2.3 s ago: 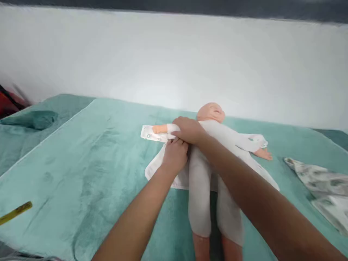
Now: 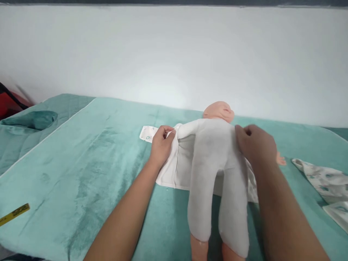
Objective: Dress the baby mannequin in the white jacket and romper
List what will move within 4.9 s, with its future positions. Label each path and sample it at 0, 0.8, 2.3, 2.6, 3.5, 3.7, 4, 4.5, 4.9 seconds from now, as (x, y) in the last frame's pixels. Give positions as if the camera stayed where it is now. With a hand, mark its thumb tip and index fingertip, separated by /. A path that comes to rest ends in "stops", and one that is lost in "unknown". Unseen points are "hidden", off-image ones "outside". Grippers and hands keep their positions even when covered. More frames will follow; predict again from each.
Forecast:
baby mannequin: (217, 161) hidden (210, 170) (200, 169) (202, 171) (200, 170) (204, 171) (191, 168) (185, 168)
white printed baby jacket: (184, 161) (191, 160) (265, 178) (265, 178) (265, 178) (274, 193) (259, 184) (238, 172) (257, 176)
left hand: (173, 133)/(173, 132) (179, 139)/(178, 128) (224, 176)/(239, 163) (178, 181)/(182, 165) (174, 185)/(174, 204) (189, 170)/(187, 177) (247, 139)/(251, 124) (226, 133)/(233, 129) (216, 137)/(221, 134)

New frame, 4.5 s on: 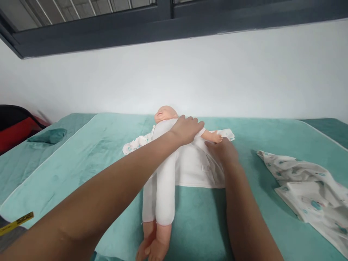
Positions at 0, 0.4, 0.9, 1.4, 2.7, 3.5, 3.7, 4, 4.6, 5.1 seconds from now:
baby mannequin: (165, 163) (163, 165) (171, 165) (141, 211) stops
white printed baby jacket: (193, 161) (195, 160) (204, 160) (174, 153) (138, 196) stops
white printed romper pants: (307, 193) (307, 193) (307, 193) (307, 193) (313, 192) (153, 166) (143, 141) (147, 192) (132, 232) outside
left hand: (190, 132)/(197, 129) (184, 136)/(189, 133) (201, 137)/(200, 131) (164, 128)/(166, 128) (144, 184)/(148, 176) (173, 189)/(165, 165) (147, 176)/(146, 162) (114, 176)/(115, 168) outside/(99, 237) outside/(64, 226)
right hand: (206, 143)/(208, 141) (217, 134)/(224, 141) (204, 133)/(205, 131) (177, 156)/(174, 155) (302, 215)/(301, 208) unknown

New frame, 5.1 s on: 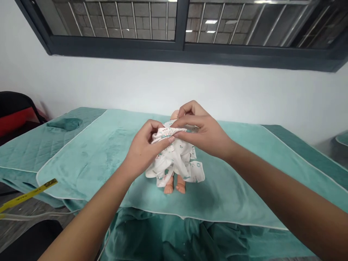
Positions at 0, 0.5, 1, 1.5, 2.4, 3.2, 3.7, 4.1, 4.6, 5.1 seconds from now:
white printed romper pants: (173, 154) (172, 153) (169, 159) (172, 157) (171, 172) (169, 170) (169, 173) (172, 189) (171, 193) (173, 191)
left hand: (173, 137)/(165, 133) (171, 118)/(163, 122) (170, 137)/(168, 138) (168, 143)/(166, 137) (166, 140)/(173, 141) (170, 150)/(176, 154) (176, 156)/(170, 156) (167, 176)/(172, 178) (173, 183)/(178, 180) (184, 183)/(185, 180)
right hand: (175, 134)/(171, 134) (176, 137)/(180, 142) (172, 154)/(176, 155) (174, 133)/(170, 140) (169, 160)/(167, 163) (173, 164)/(169, 164) (174, 169)/(166, 169) (182, 185)/(172, 183) (185, 188)/(184, 188) (192, 188)/(189, 181)

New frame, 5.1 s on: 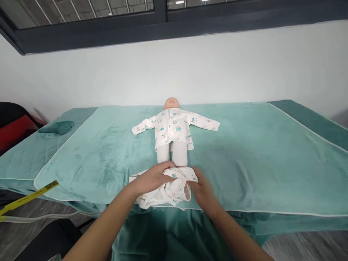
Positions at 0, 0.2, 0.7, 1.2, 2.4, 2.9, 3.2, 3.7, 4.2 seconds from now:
baby mannequin: (172, 141) (172, 141) (173, 137) (174, 136) (174, 127) stops
white printed romper pants: (166, 187) (168, 184) (168, 167) (172, 162) (172, 149) (167, 154) (172, 152) (170, 155) (169, 154)
left hand: (175, 179)/(178, 175) (173, 180)/(178, 171) (173, 156)/(174, 154) (171, 145)/(169, 140) (167, 120)/(165, 118) (167, 147)/(165, 146) (164, 135)/(164, 143) (164, 124)/(158, 129) (170, 133)/(172, 133)
right hand: (187, 182)/(184, 175) (185, 178)/(185, 172) (185, 163)/(185, 157) (198, 150)/(195, 149) (184, 116)/(184, 115) (169, 133)/(174, 137) (173, 130)/(170, 129) (170, 122)/(168, 124) (168, 121)/(168, 129)

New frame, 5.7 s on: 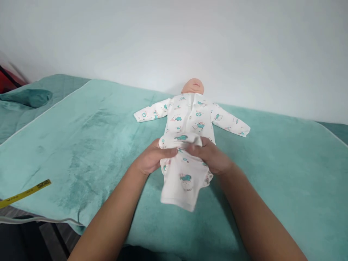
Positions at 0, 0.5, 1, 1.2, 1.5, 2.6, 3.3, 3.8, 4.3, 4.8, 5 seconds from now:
white printed romper pants: (184, 171) (178, 165) (187, 168) (186, 166) (186, 168) (164, 192) (170, 180) (170, 171) (171, 168) (180, 169) (180, 169)
left hand: (180, 153)/(183, 147) (179, 147)/(182, 145) (195, 178)/(192, 171) (192, 164)/(190, 158) (187, 152)/(190, 153) (170, 201)/(163, 185) (172, 191)/(164, 174) (155, 169)/(152, 158) (158, 169)/(156, 155) (183, 146)/(183, 129) (183, 133)/(183, 128)
right hand: (185, 148)/(176, 152) (183, 150)/(174, 147) (191, 156)/(179, 152) (193, 168)/(180, 159) (193, 165)/(181, 155) (172, 179)/(178, 176) (177, 174)/(186, 174) (178, 182)/(182, 173) (181, 166)/(180, 164) (195, 140)/(197, 136) (195, 139)/(196, 139)

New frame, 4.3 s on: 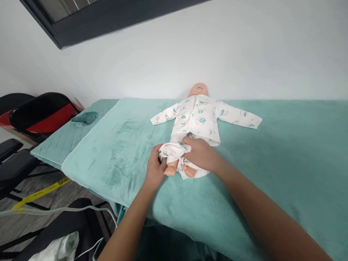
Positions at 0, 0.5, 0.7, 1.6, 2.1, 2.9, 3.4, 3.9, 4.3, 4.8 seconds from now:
white printed baby jacket: (197, 117) (195, 115) (195, 114) (192, 117) (188, 117) stops
white printed romper pants: (179, 158) (187, 158) (187, 158) (187, 158) (185, 162) (194, 161) (193, 158) (192, 156) (190, 159) (190, 155)
left hand: (168, 157)/(166, 147) (187, 139)/(187, 125) (188, 130)/(188, 125) (177, 133)/(178, 133) (172, 147)/(177, 151) (186, 147)/(187, 147) (179, 139)/(186, 136) (179, 140)/(178, 139) (181, 142)/(181, 143) (178, 128)/(176, 131)
right hand: (185, 154)/(185, 153) (197, 134)/(199, 130) (199, 133)/(200, 133) (219, 142)/(221, 143) (203, 165)/(203, 160) (211, 145)/(212, 150) (206, 148)/(211, 153) (207, 144)/(211, 148) (210, 145)/(210, 146) (207, 145)/(207, 142)

